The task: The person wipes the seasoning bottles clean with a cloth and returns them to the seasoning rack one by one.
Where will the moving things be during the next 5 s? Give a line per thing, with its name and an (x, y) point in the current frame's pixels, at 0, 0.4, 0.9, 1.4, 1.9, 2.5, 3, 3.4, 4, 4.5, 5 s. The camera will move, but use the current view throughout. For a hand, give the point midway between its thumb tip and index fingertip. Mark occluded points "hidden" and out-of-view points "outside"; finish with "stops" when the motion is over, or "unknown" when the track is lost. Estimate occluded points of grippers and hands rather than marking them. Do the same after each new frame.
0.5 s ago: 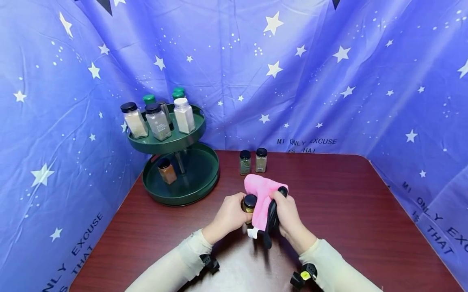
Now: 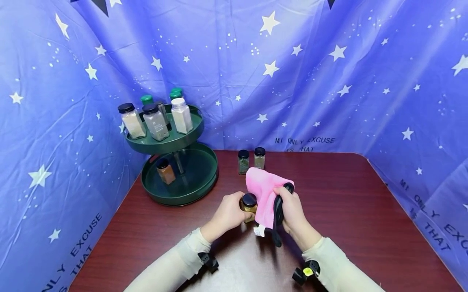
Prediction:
pink cloth with black edging: (268, 197) (269, 197) (270, 196) (268, 196) (265, 199) (262, 200) (262, 206) (264, 196) (263, 205) (264, 194) (265, 193)
right hand: (280, 191) (281, 191) (282, 190) (281, 190) (276, 194) (273, 194) (274, 202) (276, 192) (274, 201) (276, 189) (278, 185)

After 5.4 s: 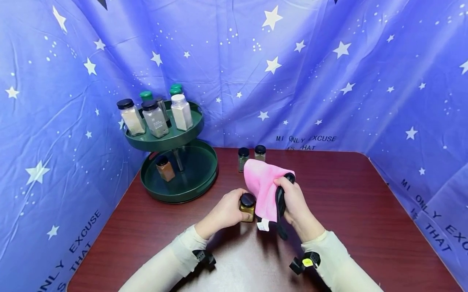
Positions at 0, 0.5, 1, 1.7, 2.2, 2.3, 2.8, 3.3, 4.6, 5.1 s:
pink cloth with black edging: (267, 191) (266, 190) (259, 193) (261, 191) (259, 197) (261, 193) (259, 200) (261, 194) (262, 194) (266, 194)
yellow spice bottle with black lid: (247, 207) (248, 205) (243, 202) (244, 203) (243, 203) (244, 203) (245, 203) (244, 202) (247, 181) (253, 180)
left hand: (256, 208) (256, 205) (253, 203) (253, 205) (254, 205) (253, 205) (254, 206) (253, 205) (255, 182) (264, 182)
right hand: (280, 182) (278, 183) (271, 190) (275, 186) (271, 191) (273, 188) (269, 196) (272, 188) (274, 188) (274, 180)

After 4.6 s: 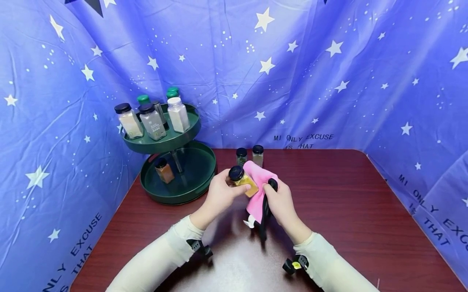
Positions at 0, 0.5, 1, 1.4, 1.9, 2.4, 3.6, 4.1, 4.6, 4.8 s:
yellow spice bottle with black lid: (244, 181) (250, 179) (242, 173) (247, 181) (243, 172) (245, 181) (219, 178) (196, 168) (185, 167) (183, 169)
left hand: (252, 182) (260, 181) (254, 174) (256, 182) (252, 174) (254, 182) (227, 179) (204, 168) (192, 168) (190, 169)
right hand: (271, 186) (271, 179) (277, 179) (277, 177) (276, 180) (277, 177) (270, 185) (272, 185) stops

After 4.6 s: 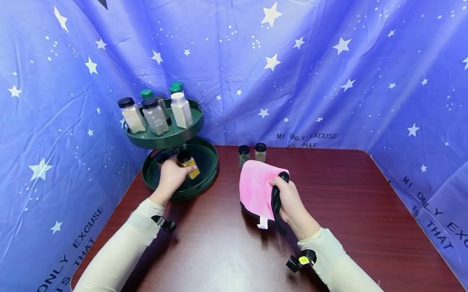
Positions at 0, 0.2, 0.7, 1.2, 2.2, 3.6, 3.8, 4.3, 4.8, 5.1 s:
yellow spice bottle with black lid: (188, 164) (186, 166) (181, 171) stops
left hand: (195, 164) (193, 165) (188, 170) (185, 171) (186, 169) (224, 148) (234, 152) (245, 152) (249, 154) (250, 154)

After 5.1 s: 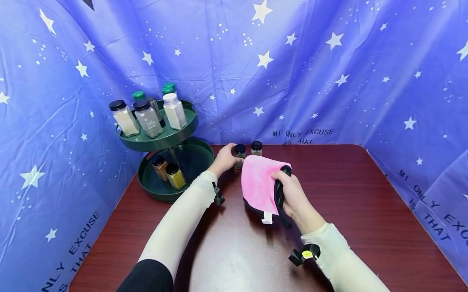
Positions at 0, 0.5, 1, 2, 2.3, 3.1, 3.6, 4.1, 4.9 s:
pink cloth with black edging: (262, 186) (263, 185) (263, 185) (266, 183) (267, 183) (263, 187) (254, 188) (244, 191) (240, 188)
dark green herb bottle with black lid: (239, 155) (239, 155) (238, 156) (236, 168) (238, 179) (245, 198) (245, 199) (248, 212) (246, 206)
left hand: (247, 154) (247, 156) (247, 155) (246, 168) (248, 178) (254, 199) (257, 203) (259, 202) (255, 197)
right hand: (279, 176) (280, 176) (280, 177) (284, 174) (284, 174) (275, 178) (260, 188) (258, 199) (246, 199)

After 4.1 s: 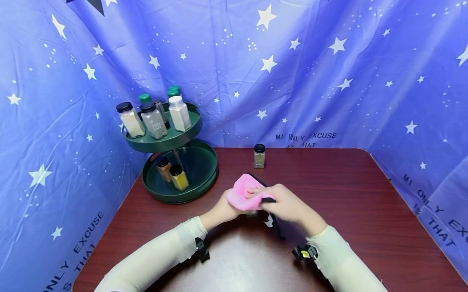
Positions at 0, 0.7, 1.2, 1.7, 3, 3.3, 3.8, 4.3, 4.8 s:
pink cloth with black edging: (247, 193) (243, 190) (254, 194) (247, 194) (261, 200) (265, 193) (261, 200) (264, 194) (263, 194)
dark green herb bottle with black lid: (251, 213) (249, 207) (248, 203) hidden (248, 199) stops
right hand: (261, 201) (249, 201) (261, 197) (255, 204) (273, 190) (277, 181) (272, 190) (276, 184) (275, 184)

